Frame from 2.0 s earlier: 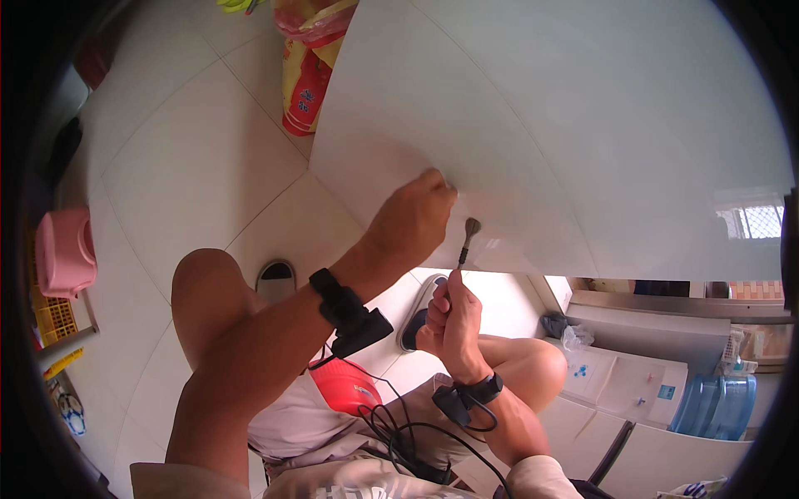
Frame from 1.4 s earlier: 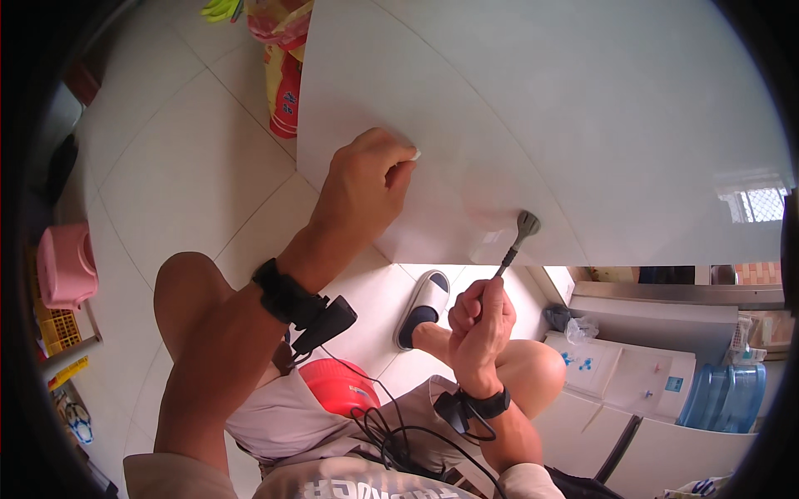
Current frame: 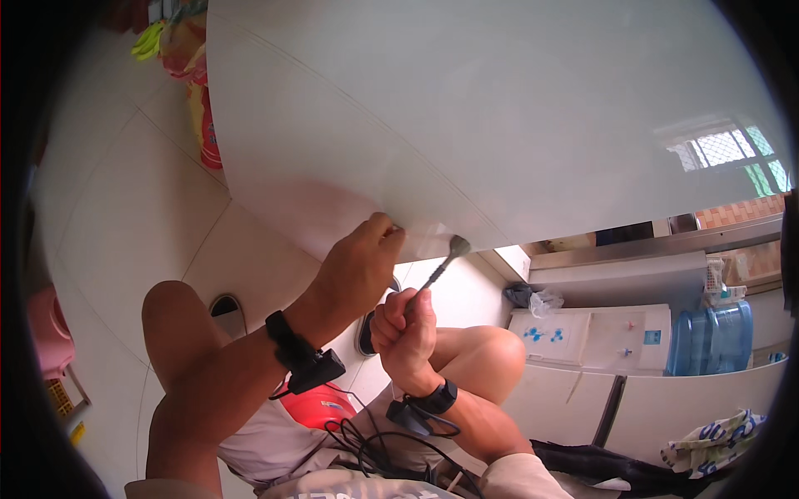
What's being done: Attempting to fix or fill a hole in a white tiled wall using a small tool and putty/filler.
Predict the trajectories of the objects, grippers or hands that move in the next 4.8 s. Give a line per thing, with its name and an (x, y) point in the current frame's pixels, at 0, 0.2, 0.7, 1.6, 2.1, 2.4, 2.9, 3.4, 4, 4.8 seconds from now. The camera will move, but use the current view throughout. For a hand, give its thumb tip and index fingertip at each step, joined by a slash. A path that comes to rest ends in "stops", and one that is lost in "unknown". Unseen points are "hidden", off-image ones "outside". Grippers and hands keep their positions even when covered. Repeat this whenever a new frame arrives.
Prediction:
metal scraper tool with black collar: (434, 276) (402, 278) (385, 267) (368, 266) (358, 266) (356, 250) (355, 252) (374, 217) (332, 218) (331, 233)
small white putty stick: (407, 223) (380, 222) (329, 220) (338, 200) (346, 199) (345, 199) (321, 165) (330, 147) (320, 138) (321, 142)
left hand: (389, 252)/(396, 238) (329, 250)/(331, 246) (321, 224)/(322, 222) (331, 208)/(331, 203) (340, 206)/(337, 199) (340, 210)/(339, 205) (328, 173)/(328, 160) (324, 153)/(326, 137) (316, 145)/(319, 136) (318, 150)/(318, 142)
right hand: (430, 288)/(400, 320) (403, 292)/(383, 322) (384, 281)/(379, 317) (376, 290)/(369, 295) (368, 286)/(363, 285) (366, 281)/(362, 272) (363, 284)/(357, 279) (382, 261)/(377, 249) (341, 255)/(334, 253) (346, 277)/(341, 257)

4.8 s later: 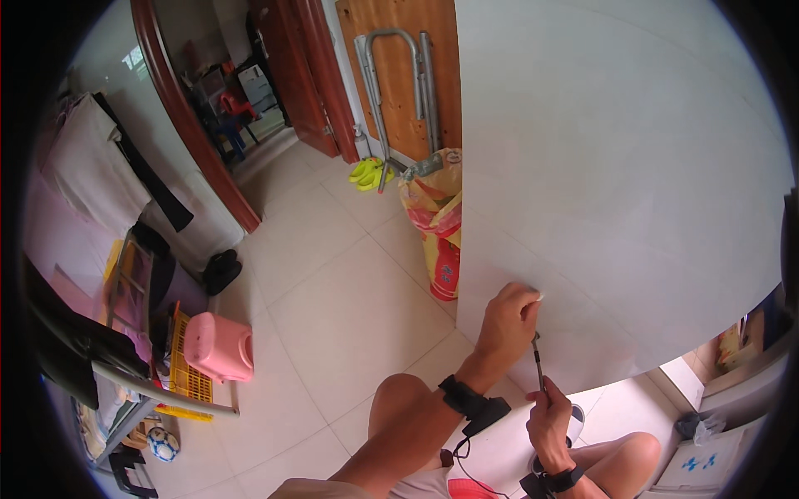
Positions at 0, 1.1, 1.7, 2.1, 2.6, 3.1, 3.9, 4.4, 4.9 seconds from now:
metal scraper tool with black collar: (538, 362) (548, 378) (591, 384) (591, 394) (580, 399) (636, 397) (621, 374) (554, 304) (512, 312)
small white putty stick: (539, 297) (530, 333) (540, 338) (560, 350) (565, 345) (563, 345) (544, 311) (487, 263) (482, 256)
left hand: (537, 302)/(538, 297) (524, 334)/(525, 335) (540, 343)/(537, 337) (557, 354)/(556, 348) (563, 350)/(564, 344) (560, 350)/(564, 342) (542, 316)/(539, 309) (492, 266)/(488, 265) (487, 260)/(482, 258)
right hand: (543, 395)/(542, 381) (560, 401)/(557, 384) (597, 414)/(596, 398) (596, 420)/(593, 406) (586, 420)/(582, 409) (644, 434)/(645, 417) (628, 413)/(632, 394) (570, 348)/(571, 324) (528, 343)/(523, 324)

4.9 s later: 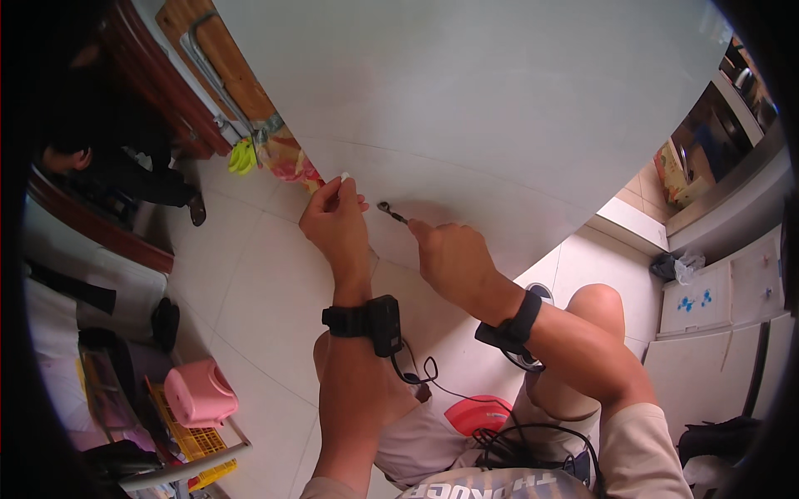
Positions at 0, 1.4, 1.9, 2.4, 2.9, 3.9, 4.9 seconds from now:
metal scraper tool with black collar: (401, 220) (429, 203) (449, 218) (459, 221) (417, 236) (427, 231) (466, 248)
small white putty stick: (343, 177) (360, 174) (403, 212) (411, 208) (324, 190) (370, 195) (393, 200)
left hand: (349, 179)/(346, 179) (362, 176)/(360, 179) (403, 214)/(397, 213) (410, 209)/(408, 206) (327, 189)/(327, 193) (373, 199)/(369, 202) (396, 202)/(390, 202)
right hand: (433, 244)/(420, 227) (468, 247)/(449, 213) (490, 254)/(473, 228) (499, 255)/(484, 226) (451, 268)/(433, 238) (458, 265)/(446, 235) (502, 273)/(485, 250)

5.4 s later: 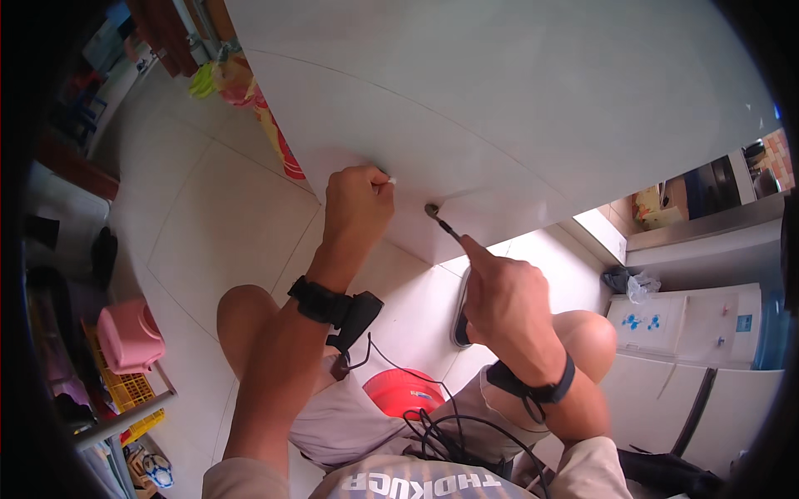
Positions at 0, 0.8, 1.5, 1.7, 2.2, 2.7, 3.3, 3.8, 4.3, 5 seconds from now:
metal scraper tool with black collar: (449, 231) (487, 248) (483, 250) (464, 244) (432, 208) (352, 159) (396, 212) (452, 231) (472, 218) (490, 196)
small white putty stick: (391, 181) (418, 215) (419, 213) (390, 183) (389, 184) (327, 146) (363, 165) (380, 170) (389, 143) (361, 108)
left hand: (388, 183)/(385, 182) (413, 219)/(412, 221) (416, 212)/(412, 212) (384, 183)/(384, 185) (382, 184)/(383, 184) (327, 145)/(327, 149) (357, 168)/(356, 169) (376, 172)/(378, 174) (387, 148)/(384, 150) (365, 116)/(357, 104)
right hand: (482, 275)/(467, 243) (512, 287)/(504, 260) (510, 301)/(504, 266) (495, 282)/(482, 249) (462, 245)/(451, 221) (390, 195)/(376, 169) (418, 220)/(405, 208) (477, 251)/(468, 235) (515, 262)/(495, 234) (531, 263)/(520, 226)

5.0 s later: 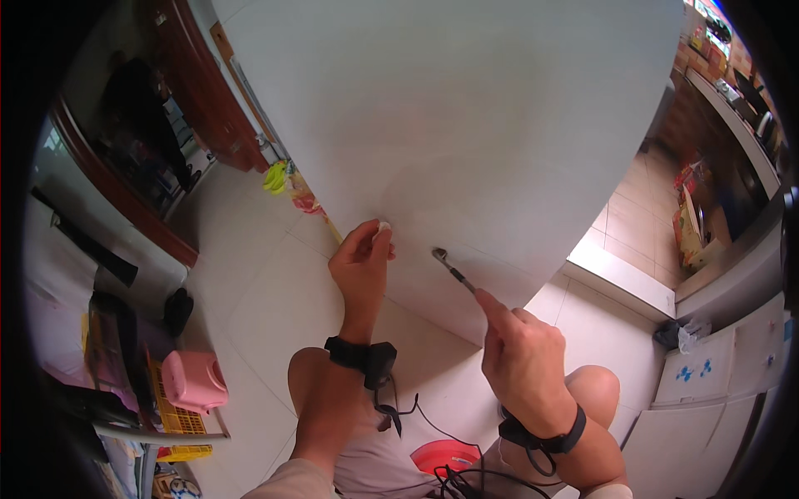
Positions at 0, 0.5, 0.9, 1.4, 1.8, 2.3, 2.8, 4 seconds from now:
metal scraper tool with black collar: (462, 279) (479, 279) (511, 272) (494, 294) (491, 286) (500, 265) (488, 283) (522, 318)
small white putty stick: (383, 226) hidden hidden hidden hidden hidden hidden (342, 213)
left hand: (386, 231)/(381, 223) (371, 239)/(369, 235) (378, 235)/(378, 236) (427, 243)/(422, 238) (407, 250)/(403, 249) (420, 247)/(418, 245) (400, 247)/(397, 244) (346, 227)/(347, 223)
right hand: (503, 325)/(487, 298) (517, 333)/(505, 304) (535, 341)/(536, 303) (534, 325)/(521, 307) (539, 319)/(524, 299) (542, 318)/(533, 287) (527, 327)/(514, 302) (532, 401)/(541, 342)

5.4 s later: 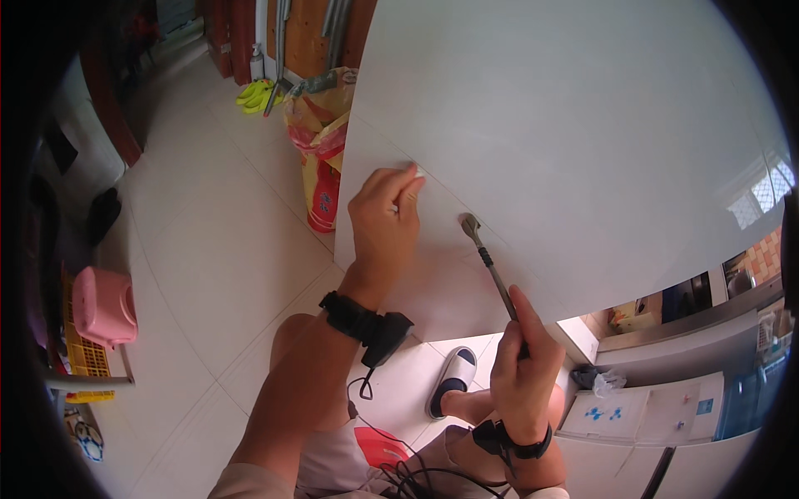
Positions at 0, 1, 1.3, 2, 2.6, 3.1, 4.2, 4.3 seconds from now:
metal scraper tool with black collar: (491, 267) (397, 162) (421, 204) (540, 285) (553, 313) (502, 278) (567, 325) (531, 308)
small white putty stick: (417, 173) (337, 168) (364, 189) (436, 249) (431, 250) (433, 242) (459, 256) (462, 250)
left hand: (417, 181)/(415, 171) (341, 157)/(338, 162) (360, 163)/(358, 166) (441, 251)/(437, 245) (435, 252)/(431, 247) (443, 250)/(438, 242) (465, 260)/(468, 249) (469, 257)/(471, 246)
right hand: (517, 331)/(515, 291) (434, 211)/(422, 177) (463, 252)/(447, 221) (561, 338)/(559, 319) (579, 365)/(580, 342) (526, 335)/(522, 312) (587, 375)/(593, 351) (548, 366)/(558, 336)

